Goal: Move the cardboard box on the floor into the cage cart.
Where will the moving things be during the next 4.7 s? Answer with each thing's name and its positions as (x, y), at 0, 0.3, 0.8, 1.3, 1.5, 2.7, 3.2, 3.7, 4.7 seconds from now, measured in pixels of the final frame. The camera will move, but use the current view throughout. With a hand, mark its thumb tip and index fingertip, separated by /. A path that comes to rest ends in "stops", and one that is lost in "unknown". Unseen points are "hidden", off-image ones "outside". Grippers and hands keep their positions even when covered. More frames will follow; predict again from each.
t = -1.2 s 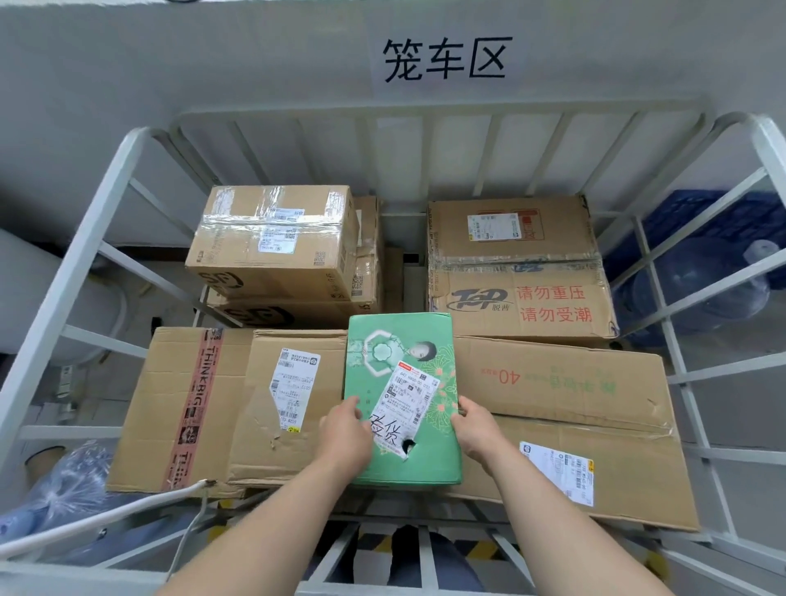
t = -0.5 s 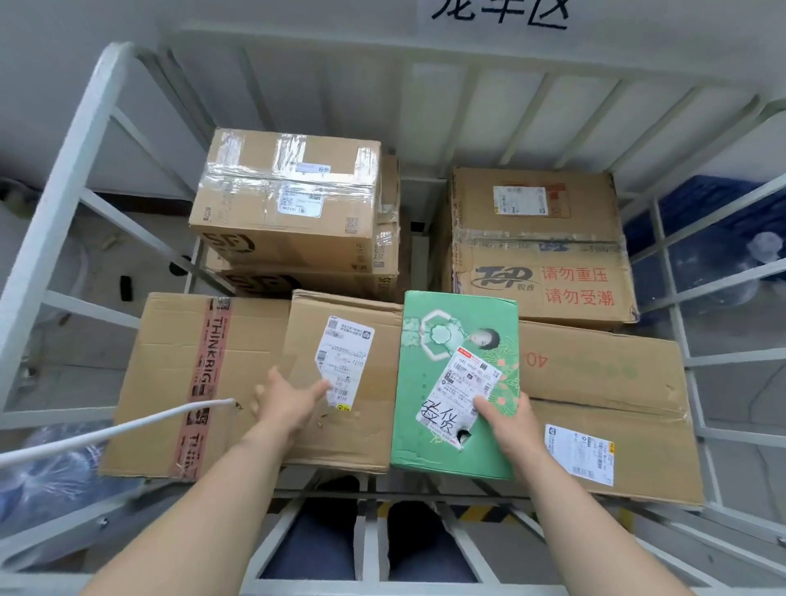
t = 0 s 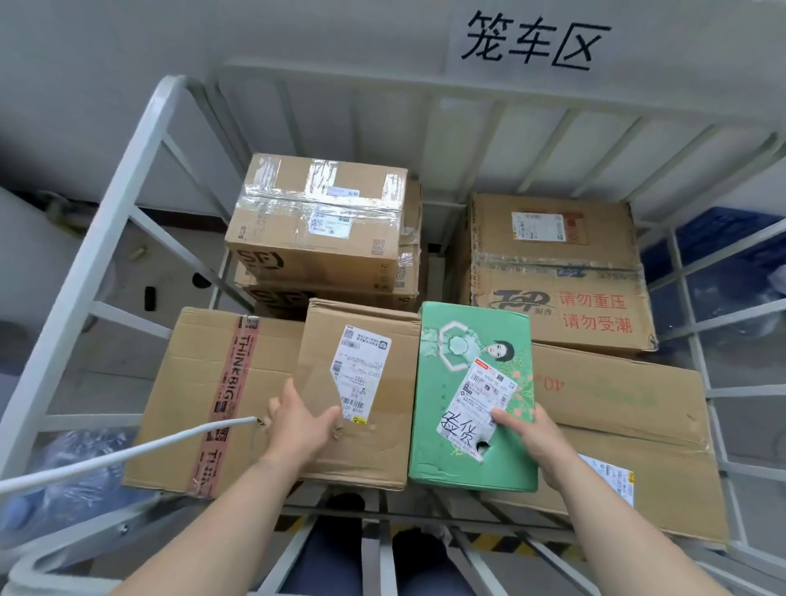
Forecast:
green printed box: (474, 393) (464, 397) (468, 403) (487, 381) (490, 385) (548, 377) stops
cardboard box with shiny clear tape: (319, 217) (319, 217) (319, 217) (319, 217) (319, 217) (321, 215) (313, 215) (282, 209) (268, 209)
left hand: (338, 405)/(286, 376) (376, 410)/(305, 378) (435, 410)/(417, 388) (463, 409)/(442, 375) (464, 420)/(462, 399) (299, 236)/(280, 260) (279, 219)/(269, 226) (245, 210)/(230, 185) (301, 316)/(275, 314)
right hand: (488, 414)/(504, 407) (488, 414)/(507, 405) (513, 431)/(515, 414) (549, 418)/(549, 400) (560, 426)/(547, 406) (379, 191)/(399, 169) (359, 203)/(384, 180) (309, 223)/(322, 213) (401, 339)/(422, 334)

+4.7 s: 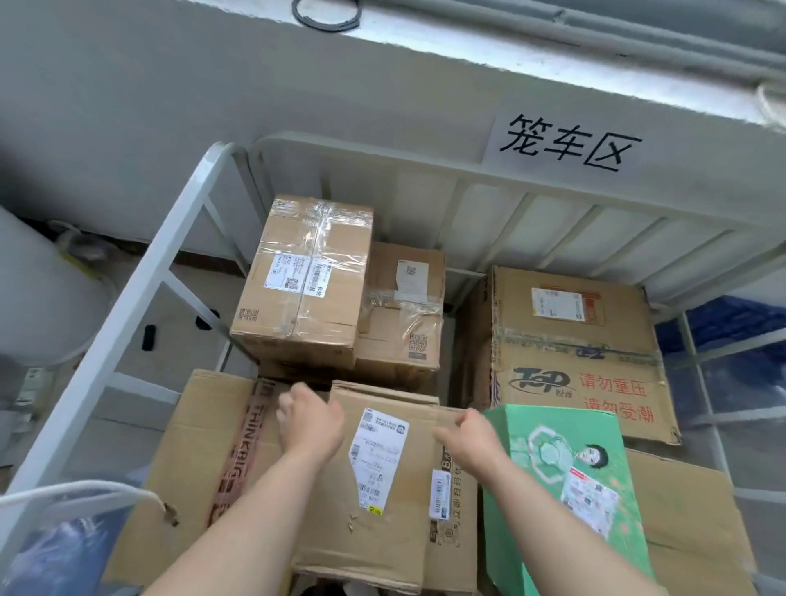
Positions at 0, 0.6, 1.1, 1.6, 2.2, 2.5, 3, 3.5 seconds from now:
green printed box: (571, 494) (571, 494) (571, 494) (571, 494) (555, 510) (468, 500) (413, 505) (414, 506)
small cardboard box with torn label: (372, 482) (439, 395) (414, 290) (414, 290) (411, 297) stops
left hand: (330, 399)/(301, 392) (389, 401)/(375, 380) (385, 292)/(372, 272) (387, 301)/(372, 275) (527, 502)/(515, 483) (445, 499)/(433, 477) (379, 510)/(373, 480) (388, 492)/(370, 444)
right hand: (435, 432)/(453, 424) (488, 407)/(487, 402) (441, 306)/(449, 280) (437, 316)/(463, 282) (587, 507)/(601, 491) (518, 513)/(524, 483) (468, 517)/(471, 482) (469, 515)/(489, 485)

